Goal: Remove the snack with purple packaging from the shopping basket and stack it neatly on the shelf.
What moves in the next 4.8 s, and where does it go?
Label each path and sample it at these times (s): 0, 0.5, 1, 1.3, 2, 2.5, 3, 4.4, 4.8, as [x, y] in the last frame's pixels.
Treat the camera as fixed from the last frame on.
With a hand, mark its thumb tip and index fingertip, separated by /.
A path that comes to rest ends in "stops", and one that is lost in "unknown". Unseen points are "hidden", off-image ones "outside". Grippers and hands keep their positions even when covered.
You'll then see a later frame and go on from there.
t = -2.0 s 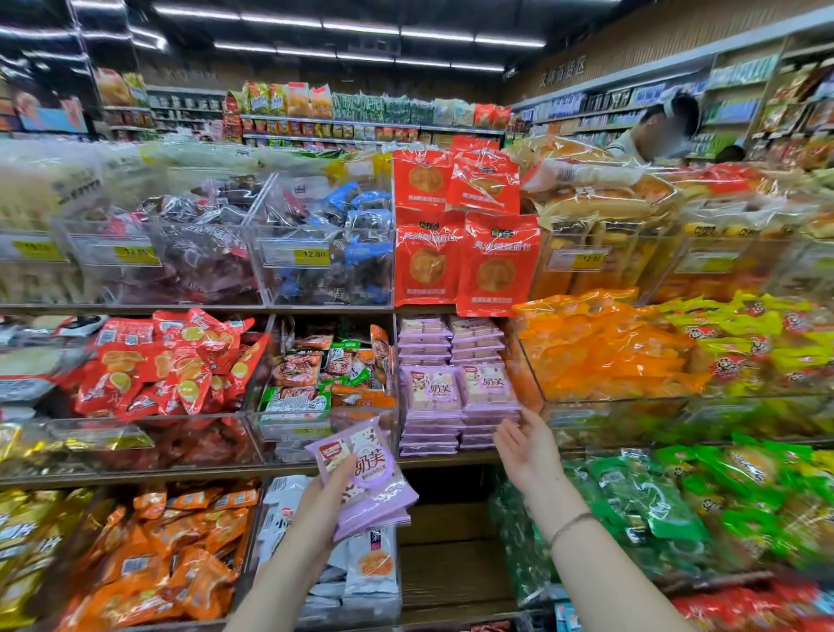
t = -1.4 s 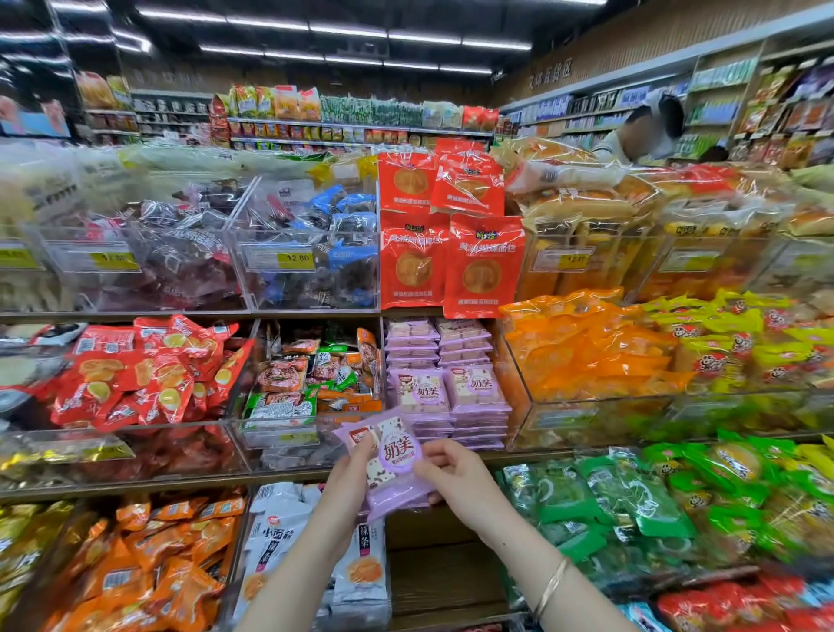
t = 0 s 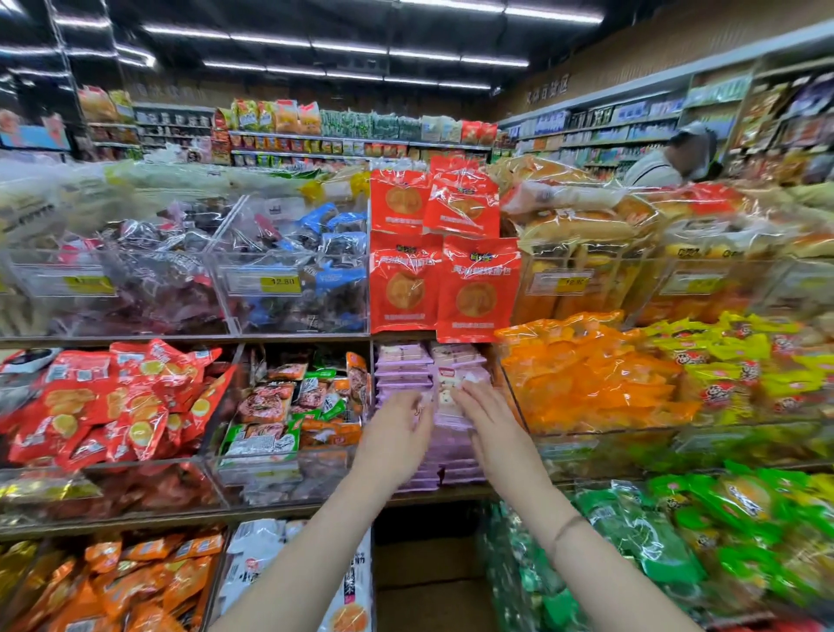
left hand: [431, 401]/[427, 398] [411, 423]/[414, 393] [420, 445]/[415, 381] [450, 453]/[434, 408] outside outside outside outside outside
right hand: [478, 428]/[450, 384] [470, 439]/[465, 389] [470, 439]/[462, 387] [470, 453]/[471, 408] outside outside outside outside outside

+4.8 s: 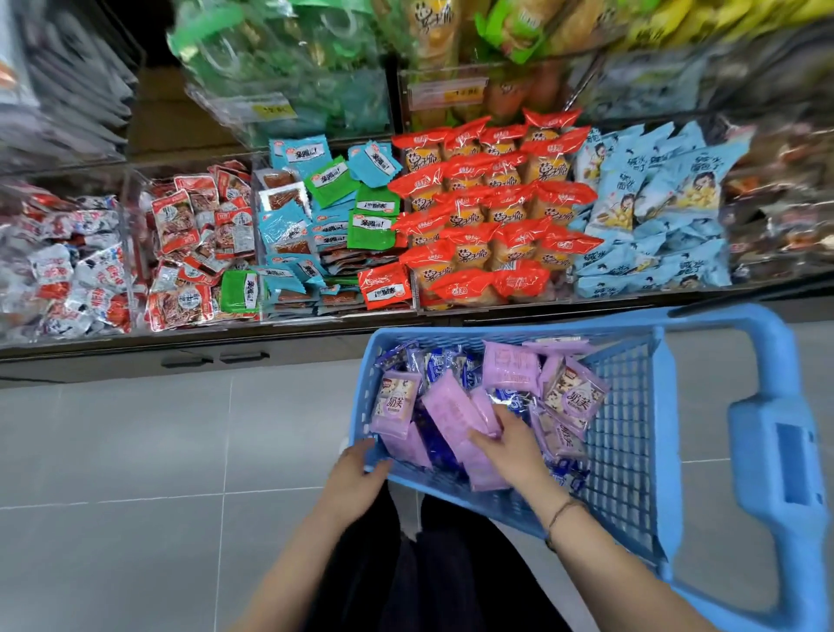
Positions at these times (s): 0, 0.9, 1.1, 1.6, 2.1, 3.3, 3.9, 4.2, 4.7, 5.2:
bunch of purple snack packets: [463, 424] [444, 410] [448, 414] [388, 442] [344, 463] [388, 429] [344, 452] [335, 457] [341, 436] [118, 479]
purple snack packet: hidden [492, 480] [492, 480] [480, 457] [475, 448] [412, 439] hidden hidden hidden hidden
purple snack packet: [511, 367] [511, 367] [511, 367] [511, 367] [511, 367] [511, 367] [511, 367] [510, 361] [462, 380] [217, 434]
left hand: [388, 459]/[378, 440] [379, 379]/[445, 382] [409, 381]/[452, 384] [390, 445]/[399, 432] [354, 459]/[355, 447] [409, 425]/[406, 413] [347, 443]/[347, 440] [335, 452]/[340, 443] [347, 432]/[353, 423] [144, 486]/[181, 439]
right hand: [465, 430]/[476, 412] [484, 398]/[485, 384] [484, 409]/[473, 406] [507, 455]/[498, 461] [469, 475]/[469, 493] [425, 447]/[418, 449] [511, 385]/[510, 386] [508, 372]/[511, 370] [462, 388]/[469, 382] [233, 451]/[210, 440]

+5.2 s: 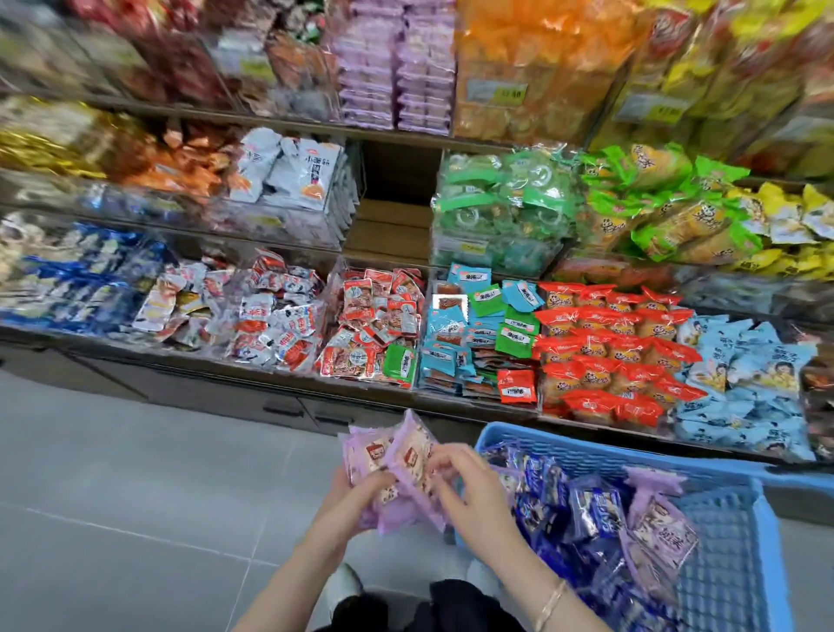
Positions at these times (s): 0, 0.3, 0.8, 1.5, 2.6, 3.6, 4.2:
bunch of purple snack packets: [375, 474] [288, 474] [279, 393] [297, 179] [294, 6] [310, 33] [309, 33]
purple snack packet: [417, 465] [346, 456] [369, 375] [390, 180] [430, 37] hidden hidden
purple snack packet: hidden hidden hidden hidden hidden outside [411, 4]
left hand: [394, 485]/[389, 462] [303, 485]/[316, 460] [284, 401]/[287, 395] [291, 172]/[300, 190] outside/[290, 14] [296, 2]/[299, 35] outside/[298, 36]
right hand: [437, 481]/[426, 466] [344, 471]/[348, 464] [383, 385]/[377, 386] [398, 185]/[401, 184] [386, 25]/[394, 31] outside/[411, 14] [425, 30]/[438, 47]

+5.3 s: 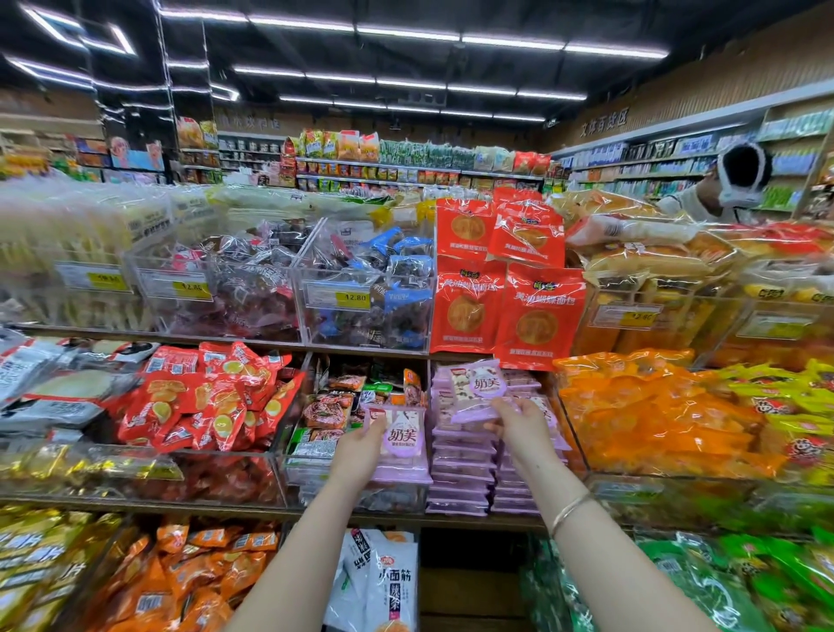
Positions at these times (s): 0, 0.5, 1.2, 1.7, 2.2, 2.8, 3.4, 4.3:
bunch of purple snack packets: [397, 442] [397, 443] [403, 435] [529, 406] stops
purple snack packet: [474, 388] [458, 400] stops
left hand: [382, 416]/[376, 440] [384, 416]/[377, 428] [390, 416]/[394, 437] [423, 460]/[402, 479] [421, 456]/[403, 470] [420, 456]/[403, 472] [417, 475]/[409, 458] outside
right hand: [491, 400]/[504, 396] [468, 405]/[482, 424] [418, 440]/[424, 438] [545, 411]/[543, 416] [540, 438]/[557, 435] [520, 454]/[513, 391] [527, 466]/[527, 426] outside

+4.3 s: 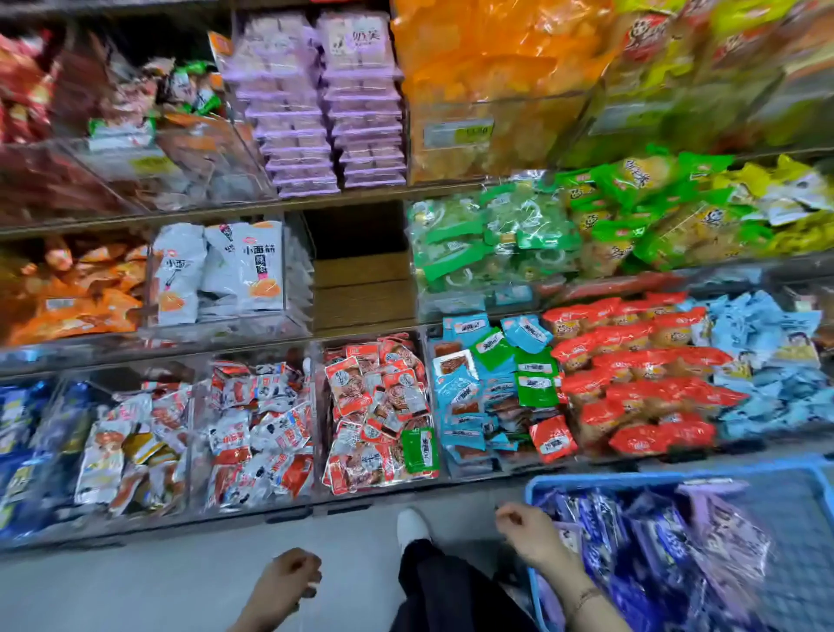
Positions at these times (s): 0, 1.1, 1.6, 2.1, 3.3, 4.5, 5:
bunch of purple snack packets: [730, 537] [730, 537] [730, 537] [728, 534] [661, 601] [469, 617] [273, 584]
purple snack packet: hidden hidden hidden hidden hidden [616, 531] [487, 501]
left hand: [313, 567]/[315, 578] outside outside/[526, 612] outside/[522, 601] [693, 604]/[624, 577] [469, 625]/[459, 612] [262, 591]/[265, 568]
right hand: [502, 524]/[493, 527] outside [746, 567]/[735, 577] [730, 544]/[713, 543] [676, 626]/[650, 575] [620, 534]/[626, 547] [501, 526]/[492, 524]

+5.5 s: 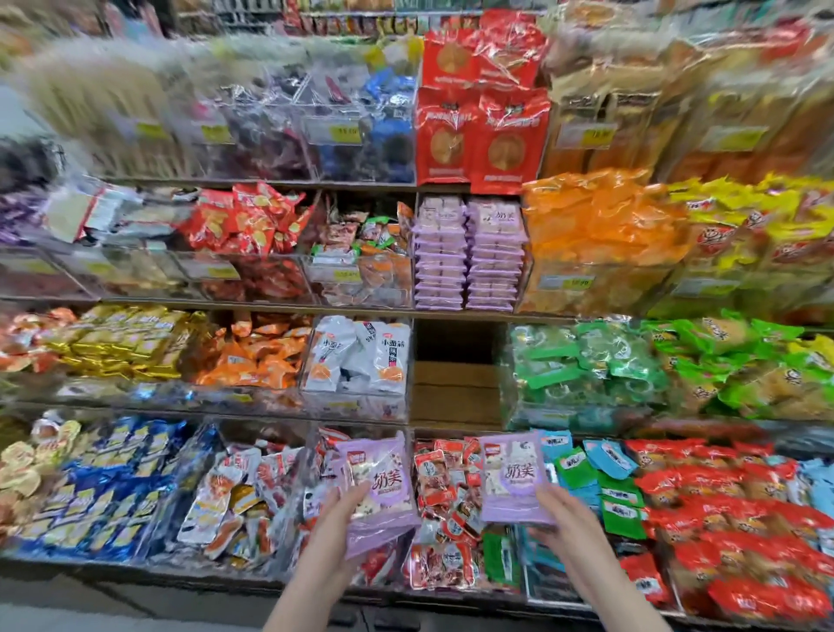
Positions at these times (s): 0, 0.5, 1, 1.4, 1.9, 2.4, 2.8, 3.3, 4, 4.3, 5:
bunch of purple snack packets: [375, 490] [376, 332] [355, 269] [364, 264] [402, 258] [404, 265] [398, 271] [391, 276] [414, 256] [421, 238] [430, 197]
purple snack packet: [513, 477] [479, 288] [443, 202] [436, 208] [433, 200] [433, 200] [433, 200] [433, 200] [433, 200] [433, 200] hidden
purple snack packet: hidden hidden hidden hidden hidden [495, 185] [484, 199] [487, 203] [484, 185] stops
left hand: [371, 485]/[351, 480] [371, 327]/[387, 331] [351, 260]/[357, 262] [358, 255]/[366, 261] [387, 242]/[404, 251] [400, 255]/[410, 257] [391, 256]/[405, 260] [383, 261]/[397, 265] [403, 246]/[420, 247] [401, 225]/[430, 230] [405, 267]/[397, 270]
right hand: [529, 486]/[517, 491] [490, 305]/[495, 289] [455, 205]/[464, 202] [453, 210]/[456, 213] [418, 258]/[421, 264] [517, 191]/[514, 183] [478, 210]/[497, 192] [489, 235]/[489, 199] [434, 243]/[435, 207] [446, 252]/[418, 226] [425, 222]/[428, 191]

